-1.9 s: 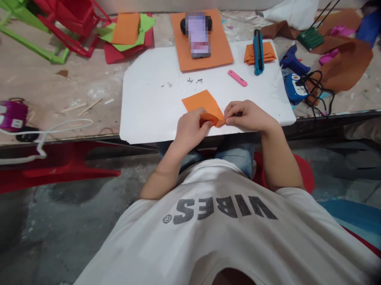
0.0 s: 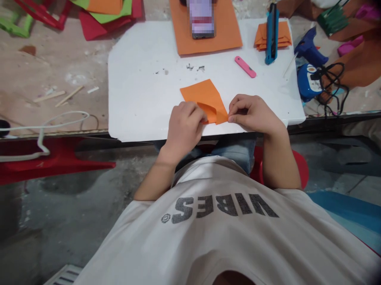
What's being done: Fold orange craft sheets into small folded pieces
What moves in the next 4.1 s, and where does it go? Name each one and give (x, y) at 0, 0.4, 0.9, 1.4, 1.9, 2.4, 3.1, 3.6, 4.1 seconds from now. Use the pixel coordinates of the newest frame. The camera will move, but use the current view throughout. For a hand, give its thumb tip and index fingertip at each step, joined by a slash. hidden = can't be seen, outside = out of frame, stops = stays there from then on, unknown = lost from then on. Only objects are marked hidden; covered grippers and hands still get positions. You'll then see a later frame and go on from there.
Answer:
orange craft sheet: (204, 101) (205, 101) (204, 101) (202, 101) (201, 102) (198, 102) (197, 110) (199, 118) (191, 59)
left hand: (202, 116)/(205, 120) (210, 133)/(215, 125) (218, 147)/(216, 121) (212, 139)/(214, 120) (205, 135)/(205, 124) (211, 135)/(206, 124) (207, 135)/(211, 126) (206, 131)/(212, 131) (206, 1)/(201, 22)
right hand: (226, 120)/(231, 121) (226, 119)/(230, 120) (226, 118)/(223, 116) (224, 116)/(221, 116) (227, 115)/(219, 112) (206, 138)/(206, 107) (217, 136)/(211, 118) (221, 133)/(215, 128) (215, 13)/(211, 32)

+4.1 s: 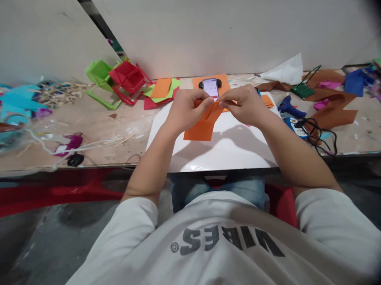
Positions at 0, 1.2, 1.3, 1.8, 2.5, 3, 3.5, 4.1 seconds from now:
orange craft sheet: (203, 121) (207, 122) (208, 122) (210, 122) (212, 124) (214, 124) stops
left hand: (211, 100)/(209, 106) (215, 107)/(212, 113) (216, 107)/(213, 113) (217, 108)/(213, 110) (215, 109)/(215, 112) (220, 108)/(216, 113) (214, 108)/(213, 112) (217, 108)/(214, 113)
right hand: (216, 102)/(215, 108) (220, 109)/(216, 111) (220, 108)/(216, 110) (222, 106)/(215, 107) (221, 97)/(221, 107) (221, 99)/(220, 107) (225, 94)/(225, 104) (221, 99)/(225, 107)

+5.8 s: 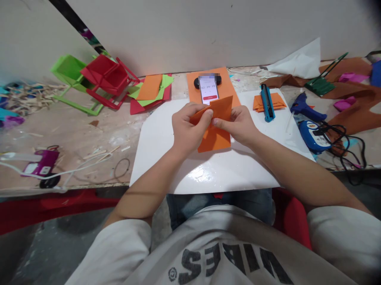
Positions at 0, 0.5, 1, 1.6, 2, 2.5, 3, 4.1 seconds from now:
orange craft sheet: (215, 127) (213, 133) (217, 141) (216, 139) (216, 140) (219, 133) (216, 122) (216, 128)
left hand: (217, 107)/(210, 112) (215, 111)/(211, 116) (226, 114)/(217, 125) (225, 113)/(214, 128) (224, 127)/(216, 127) (225, 129)/(219, 122) (222, 120)/(215, 118) (217, 126)/(215, 124)
right hand: (208, 123)/(210, 120) (222, 104)/(220, 97) (215, 110)/(222, 119) (223, 108)/(219, 117) (224, 108)/(218, 117) (232, 98)/(224, 106) (214, 113)/(217, 111) (231, 97)/(231, 105)

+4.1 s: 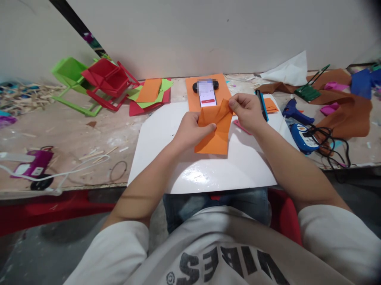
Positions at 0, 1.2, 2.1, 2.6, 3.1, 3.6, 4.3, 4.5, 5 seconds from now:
orange craft sheet: (214, 129) (241, 112) (223, 115) (222, 125) (221, 124) (219, 121) (220, 105) (227, 106) (233, 161)
left hand: (215, 127)/(213, 126) (224, 119)/(211, 120) (218, 114)/(210, 111) (222, 120)/(212, 127) (218, 118)/(213, 124) (213, 117)/(211, 121) (213, 110)/(203, 99) (216, 108)/(201, 90) (209, 166)/(198, 153)
right hand: (228, 100)/(228, 108) (210, 120)/(211, 118) unknown

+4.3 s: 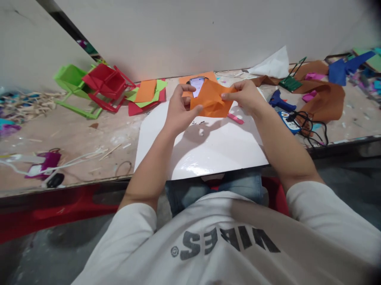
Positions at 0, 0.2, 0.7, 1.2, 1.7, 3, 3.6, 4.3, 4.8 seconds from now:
orange craft sheet: (211, 99) (216, 98) (224, 143) (212, 153) (214, 153) (210, 154) (211, 156) (213, 155) (214, 154)
left hand: (205, 104)/(195, 95) (206, 101)/(192, 86) (204, 149)/(194, 138) (197, 159)/(201, 151) (214, 177)/(217, 167) (215, 179)/(220, 168) (215, 169)/(211, 155) (204, 149)/(207, 151) (210, 155)/(207, 151)
right hand: (218, 97)/(228, 96) (227, 92)/(237, 94) (236, 153)/(237, 148) (225, 152)/(228, 139) (222, 168)/(223, 152) (214, 164)/(216, 157) (213, 161)/(219, 161) (218, 161)/(226, 160) (213, 164)/(220, 156)

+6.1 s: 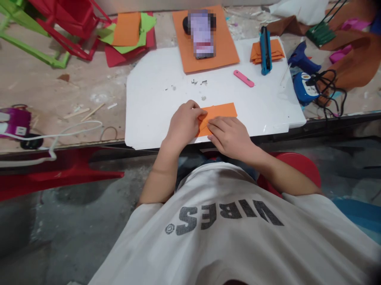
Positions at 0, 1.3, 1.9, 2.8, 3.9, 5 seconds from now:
orange craft sheet: (214, 119) (214, 135) (227, 107) (218, 119) stops
left hand: (196, 115)/(206, 114) (203, 146)/(212, 141) (214, 142)/(200, 131) (209, 131)/(214, 128) (208, 128)/(214, 126) (207, 126)/(214, 123)
right hand: (207, 135)/(203, 128) (221, 139)/(235, 151) (233, 120)/(228, 113) (230, 130)/(223, 128) (228, 129)/(228, 128) (228, 129)/(230, 129)

